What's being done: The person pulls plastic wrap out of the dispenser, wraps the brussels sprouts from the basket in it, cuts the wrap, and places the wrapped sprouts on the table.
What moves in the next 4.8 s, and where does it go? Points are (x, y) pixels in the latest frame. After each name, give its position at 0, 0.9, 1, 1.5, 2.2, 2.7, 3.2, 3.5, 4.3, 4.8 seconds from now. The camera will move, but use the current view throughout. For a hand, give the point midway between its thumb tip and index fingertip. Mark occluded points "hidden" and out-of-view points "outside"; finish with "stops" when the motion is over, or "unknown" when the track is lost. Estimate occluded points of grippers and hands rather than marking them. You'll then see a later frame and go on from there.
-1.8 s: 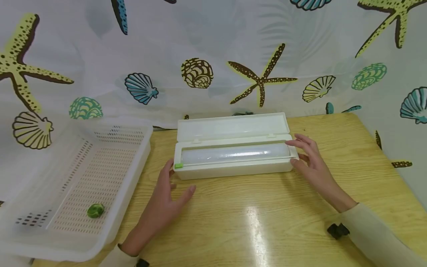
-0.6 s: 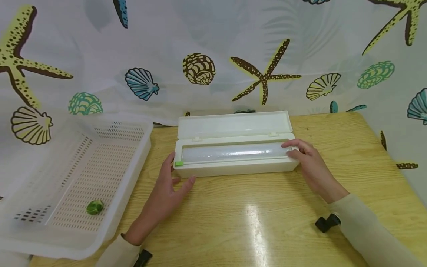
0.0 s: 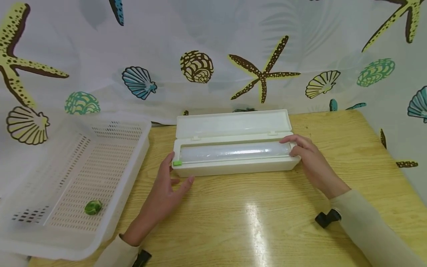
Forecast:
left hand: (176, 161) (176, 160) (177, 160) (177, 161) (176, 160) (176, 160) (177, 157) (182, 157) (181, 154) (179, 152)
right hand: (267, 146) (265, 146) (265, 146) (264, 152) (266, 148) (267, 146) (267, 143) (267, 141) stops

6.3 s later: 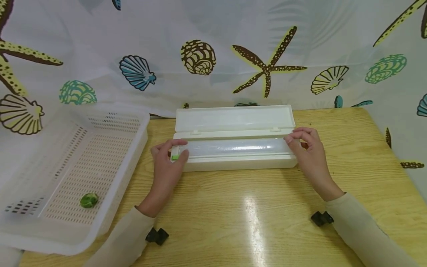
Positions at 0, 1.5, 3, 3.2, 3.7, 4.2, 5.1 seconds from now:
left hand: (180, 146) (176, 142) (173, 139) (173, 138) (170, 138) (169, 138) (166, 138)
right hand: (267, 138) (269, 134) (275, 132) (276, 131) (278, 130) (281, 130) (287, 129)

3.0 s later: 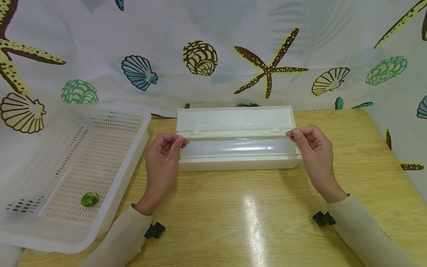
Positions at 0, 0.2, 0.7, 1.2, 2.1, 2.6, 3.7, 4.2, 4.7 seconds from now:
left hand: (174, 139) (174, 138) (172, 138) (171, 138) (168, 138) (166, 137) (166, 144) stops
right hand: (276, 133) (277, 132) (279, 131) (282, 131) (288, 130) (290, 128) (291, 127) (294, 128) (296, 130)

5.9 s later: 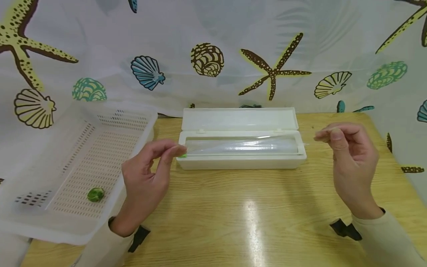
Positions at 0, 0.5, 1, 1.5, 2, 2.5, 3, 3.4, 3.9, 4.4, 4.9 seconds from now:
clear plastic wrap: (244, 145) (245, 146) (246, 149) (247, 157) (250, 168) (251, 176) (247, 183) (247, 186) (246, 191) (246, 193) (246, 195)
left hand: (170, 146) (168, 150) (168, 156) (171, 173) (181, 191) (184, 200) (178, 204) (177, 210) (176, 230) (177, 234) (183, 238)
right hand: (307, 132) (310, 133) (317, 135) (319, 148) (321, 155) (313, 173) (303, 191) (303, 201) (302, 216) (295, 227) (289, 225)

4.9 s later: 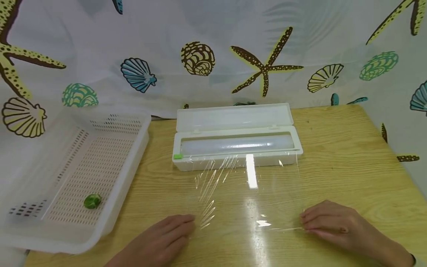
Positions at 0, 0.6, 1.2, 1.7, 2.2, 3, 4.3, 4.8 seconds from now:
left hand: (181, 239) (183, 226) (182, 230) (181, 226) (170, 210) (130, 181) (92, 171) (101, 181)
right hand: (287, 221) (281, 218) (286, 226) (288, 221) (288, 186) (288, 158) (277, 147) (275, 145)

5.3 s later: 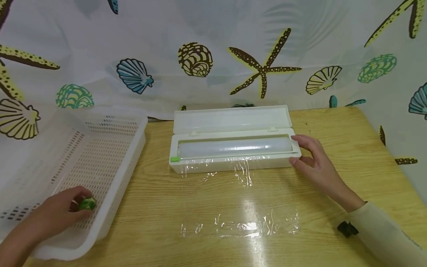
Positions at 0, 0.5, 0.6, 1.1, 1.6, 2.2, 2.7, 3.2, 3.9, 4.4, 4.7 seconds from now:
green brussels sprout: (87, 204) (88, 198) (91, 195) (97, 188) (98, 184) (111, 185) (136, 188) (175, 197) (218, 210) (239, 221) (240, 223)
left hand: (96, 197) (95, 191) (97, 188) (103, 181) (104, 177) (114, 181) (136, 183) (171, 192) (209, 203) (227, 214) (226, 215)

